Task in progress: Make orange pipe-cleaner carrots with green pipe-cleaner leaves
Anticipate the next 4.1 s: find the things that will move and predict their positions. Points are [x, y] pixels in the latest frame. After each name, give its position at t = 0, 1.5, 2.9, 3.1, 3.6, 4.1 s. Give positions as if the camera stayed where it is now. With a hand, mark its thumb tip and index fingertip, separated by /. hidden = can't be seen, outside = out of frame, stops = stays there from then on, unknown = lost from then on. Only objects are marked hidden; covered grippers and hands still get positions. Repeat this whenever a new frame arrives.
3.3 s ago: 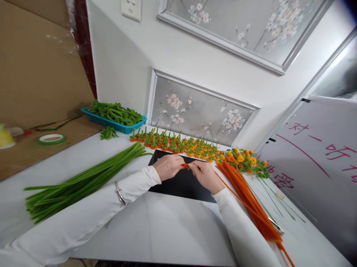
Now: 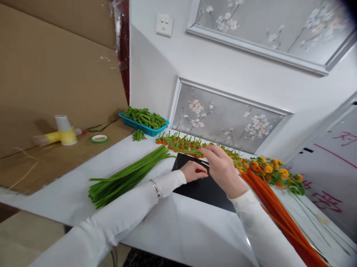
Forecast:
coiled orange pipe cleaner: [200, 171] [206, 163] [201, 163] [201, 165] [206, 168] [210, 166]
green pipe cleaner: [190, 152] [233, 158] [216, 166] [217, 168] [215, 171] [219, 168]
left hand: [210, 174]/[210, 174] [216, 166]/[213, 165] [210, 167]/[209, 167] [210, 169]/[210, 169] [214, 175]/[214, 170] [211, 168]/[213, 166]
right hand: [207, 157]/[196, 152] [257, 156]/[258, 157] [224, 164]/[226, 174] [219, 171]/[219, 161] [217, 171]/[211, 170] [222, 169]/[216, 165]

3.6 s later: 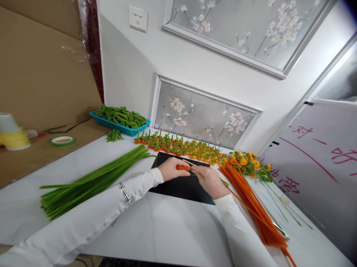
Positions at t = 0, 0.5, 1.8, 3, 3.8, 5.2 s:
coiled orange pipe cleaner: [183, 168] [187, 166] [186, 166] [190, 165] [190, 166] [191, 170]
green pipe cleaner: [192, 170] [196, 166] [199, 166] [201, 164] [201, 169] [201, 167]
left hand: [190, 174]/[192, 169] [188, 167]/[190, 165] [188, 171]/[192, 163] [187, 168]/[190, 164] [186, 167]/[189, 164] [191, 178]/[193, 175]
right hand: [194, 170]/[189, 169] [198, 168]/[194, 164] [201, 168]/[197, 166] [204, 164]/[200, 163] [204, 168]/[200, 169] [206, 165]/[204, 167]

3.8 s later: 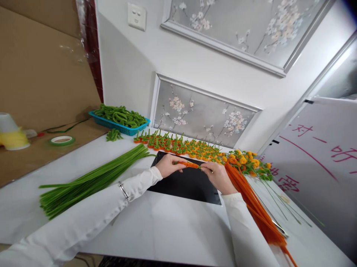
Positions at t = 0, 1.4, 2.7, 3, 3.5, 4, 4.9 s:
coiled orange pipe cleaner: [189, 165] [190, 169] [180, 158] [186, 164] [192, 171] [185, 162] [186, 155]
green pipe cleaner: [200, 168] [201, 166] [194, 157] [198, 156] [206, 157] [191, 171] [192, 175]
left hand: [186, 166]/[188, 163] [191, 177]/[192, 174] [182, 156]/[187, 148] [188, 168]/[193, 166] [191, 170]/[195, 176] [186, 158]/[188, 162] [183, 152]/[187, 155]
right hand: [203, 167]/[199, 168] [205, 164]/[203, 166] [200, 168]/[194, 168] [203, 164]/[199, 163] [216, 156]/[205, 155] [203, 168]/[199, 169] [199, 174]/[194, 174]

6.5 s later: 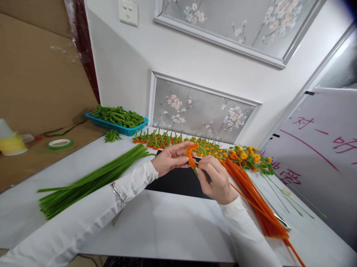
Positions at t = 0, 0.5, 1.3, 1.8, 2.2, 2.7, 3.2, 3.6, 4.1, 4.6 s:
coiled orange pipe cleaner: [190, 154] [190, 158] [190, 159] [191, 158] [192, 158] [191, 154] [193, 155] [193, 160] [195, 176] [193, 178]
green pipe cleaner: [195, 170] [191, 176] [195, 177] [196, 174] [197, 157] [198, 166] [198, 166] [186, 177] [186, 188] [183, 190]
left hand: [189, 160]/[193, 144] [190, 159]/[193, 148] [192, 162]/[195, 150] [193, 160]/[196, 149] [193, 162]/[197, 150] [190, 157]/[192, 145] [193, 158]/[196, 147] [192, 158]/[197, 151] [196, 167]/[196, 167] [195, 173]/[190, 177]
right hand: [199, 171]/[198, 174] [195, 172]/[192, 174] [197, 169]/[197, 170] [198, 168]/[196, 171] [198, 167]/[195, 167] [202, 165]/[194, 162] [201, 164]/[195, 162] [192, 167]/[190, 163] [197, 167]/[192, 168] [194, 167]/[192, 172]

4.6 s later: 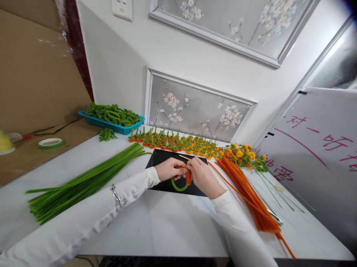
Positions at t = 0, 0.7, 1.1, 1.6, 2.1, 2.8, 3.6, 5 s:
coiled orange pipe cleaner: [189, 177] [185, 176] [185, 176] [182, 171] [184, 166] [181, 163] [188, 164] [181, 160]
green pipe cleaner: [178, 188] [178, 179] [178, 179] [191, 163] [189, 162] [191, 163] [183, 162] [192, 161]
left hand: [191, 171]/[186, 176] [190, 170]/[188, 174] [190, 170]/[189, 172] [187, 168]/[188, 167] [190, 175]/[190, 164] [187, 169]/[188, 163] [186, 165]/[187, 169] [187, 163]/[189, 162]
right hand: [190, 165]/[188, 171] [191, 166]/[189, 168] [191, 166]/[190, 169] [200, 160]/[198, 162] [193, 164]/[188, 168] [198, 164]/[198, 171] [195, 163]/[192, 167] [198, 164]/[198, 168]

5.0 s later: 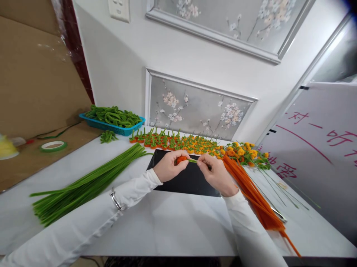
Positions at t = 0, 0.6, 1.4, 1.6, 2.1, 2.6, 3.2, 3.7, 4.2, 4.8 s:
coiled orange pipe cleaner: [182, 159] [191, 170] [186, 161] [187, 160] [190, 168] [191, 162] [193, 157] [189, 166] [187, 163] [186, 161]
green pipe cleaner: [192, 161] [190, 186] [190, 167] [191, 164] [190, 154] [184, 139] [194, 135] [199, 147] [197, 163] [197, 154]
left hand: [187, 162]/[190, 162] [189, 171]/[197, 161] [189, 165]/[192, 158] [187, 160]/[190, 156] [189, 167]/[197, 162] [190, 160]/[198, 154] [184, 149]/[189, 141] [191, 167]/[192, 161] [189, 163]/[188, 159] [187, 162]/[187, 156]
right hand: [199, 163]/[199, 168] [201, 162]/[196, 163] [193, 165]/[193, 168] [193, 164]/[193, 165] [188, 167]/[189, 170] [192, 163]/[190, 171] [195, 160]/[196, 168] [206, 157]/[201, 151] [200, 159]/[195, 163] [200, 160]/[193, 158]

